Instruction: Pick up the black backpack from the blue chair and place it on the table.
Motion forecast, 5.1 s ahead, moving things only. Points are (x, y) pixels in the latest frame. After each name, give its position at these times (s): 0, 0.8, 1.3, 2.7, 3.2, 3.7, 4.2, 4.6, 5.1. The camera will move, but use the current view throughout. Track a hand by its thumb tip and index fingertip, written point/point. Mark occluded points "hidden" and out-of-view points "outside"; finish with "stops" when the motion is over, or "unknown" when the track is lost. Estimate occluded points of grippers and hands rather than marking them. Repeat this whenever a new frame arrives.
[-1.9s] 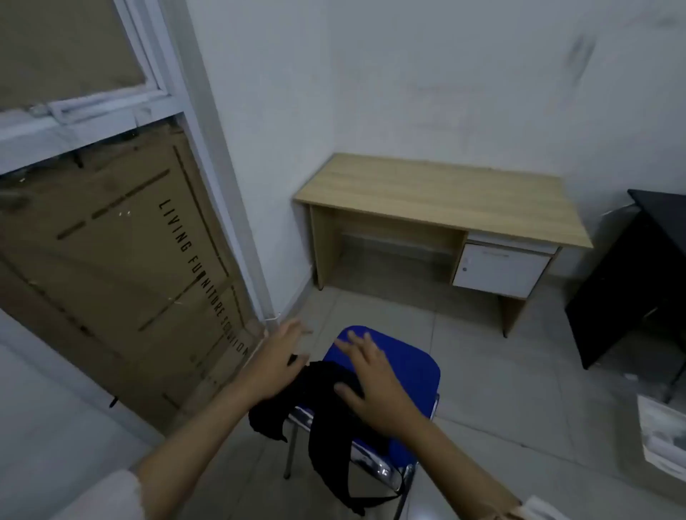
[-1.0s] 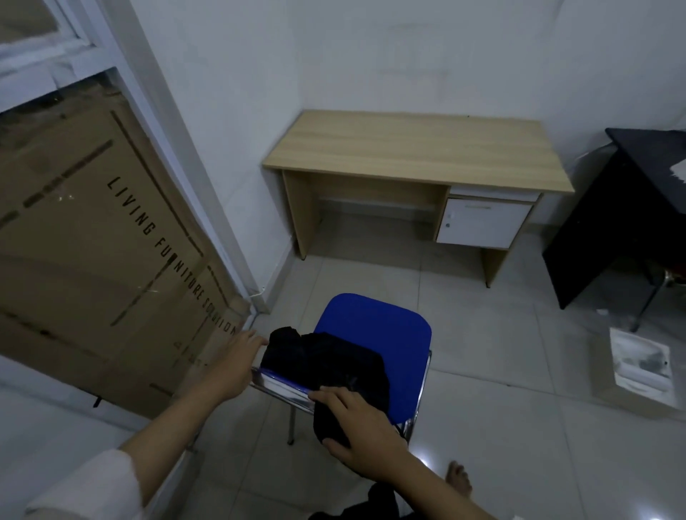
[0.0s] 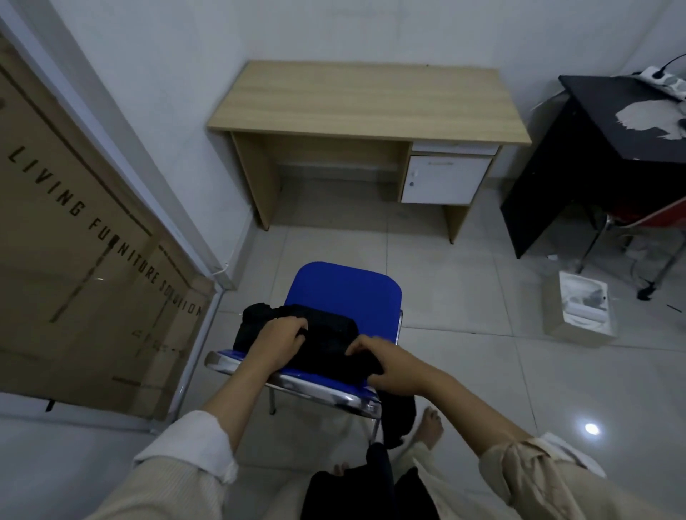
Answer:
black backpack: (316, 343) (348, 324) (429, 258) (495, 65) (477, 37) (468, 42) (463, 63) (458, 77) (455, 81)
left hand: (301, 333)/(304, 336) (336, 287)/(342, 292) (416, 202)/(428, 203) (500, 43)/(488, 11) outside outside (462, 27)/(453, 14) (451, 89)/(445, 78) (448, 93)/(444, 82)
right hand: (369, 378)/(349, 353) (417, 354)/(408, 323) (461, 264)/(487, 217) outside (508, 33)/(519, 41) (498, 44)/(494, 53) (494, 43)/(501, 44) (475, 75)/(485, 65) (474, 80)/(486, 67)

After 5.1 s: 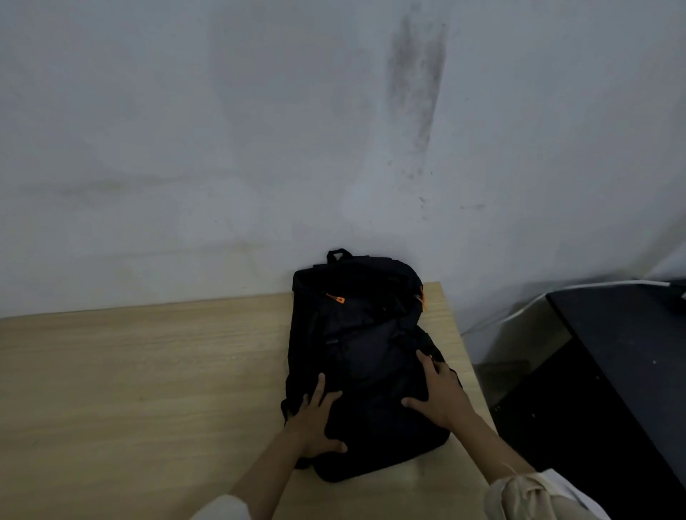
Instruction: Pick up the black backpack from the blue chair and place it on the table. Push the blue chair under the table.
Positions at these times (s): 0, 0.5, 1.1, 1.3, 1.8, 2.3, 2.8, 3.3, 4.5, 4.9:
black backpack: (367, 367) (365, 394) stops
left hand: (347, 449)/(340, 388) (338, 500)/(334, 427) outside/(311, 471) outside outside outside unknown
right hand: (401, 399)/(421, 348) (402, 448)/(425, 390) (413, 484)/(429, 432) outside/(427, 487) outside outside unknown

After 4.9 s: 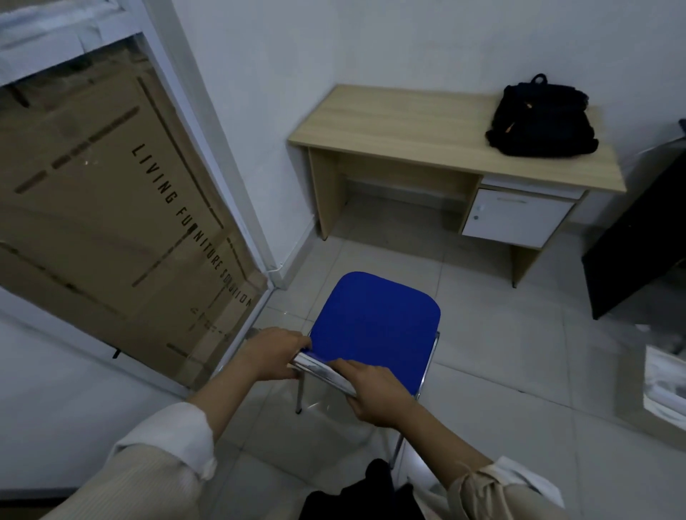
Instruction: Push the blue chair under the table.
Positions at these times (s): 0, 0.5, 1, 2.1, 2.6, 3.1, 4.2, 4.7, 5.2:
blue chair with metal frame: (367, 341) (383, 302) (400, 245) (391, 167) (379, 156) (382, 147) (396, 137) (397, 136) (399, 142)
left hand: (306, 373)/(309, 352) (334, 316)/(346, 308) (363, 258)/(373, 251) (378, 185)/(370, 185) (373, 158)/(376, 155) (375, 145)/(378, 143) (391, 126)/(391, 127) stops
right hand: (340, 392)/(325, 363) (393, 331)/(387, 316) (412, 270)/(408, 257) (389, 182)/(393, 178) (384, 166)/(393, 161) (388, 154)/(399, 154) (406, 133)/(415, 137) (419, 123)/(421, 130) (420, 133)/(423, 141)

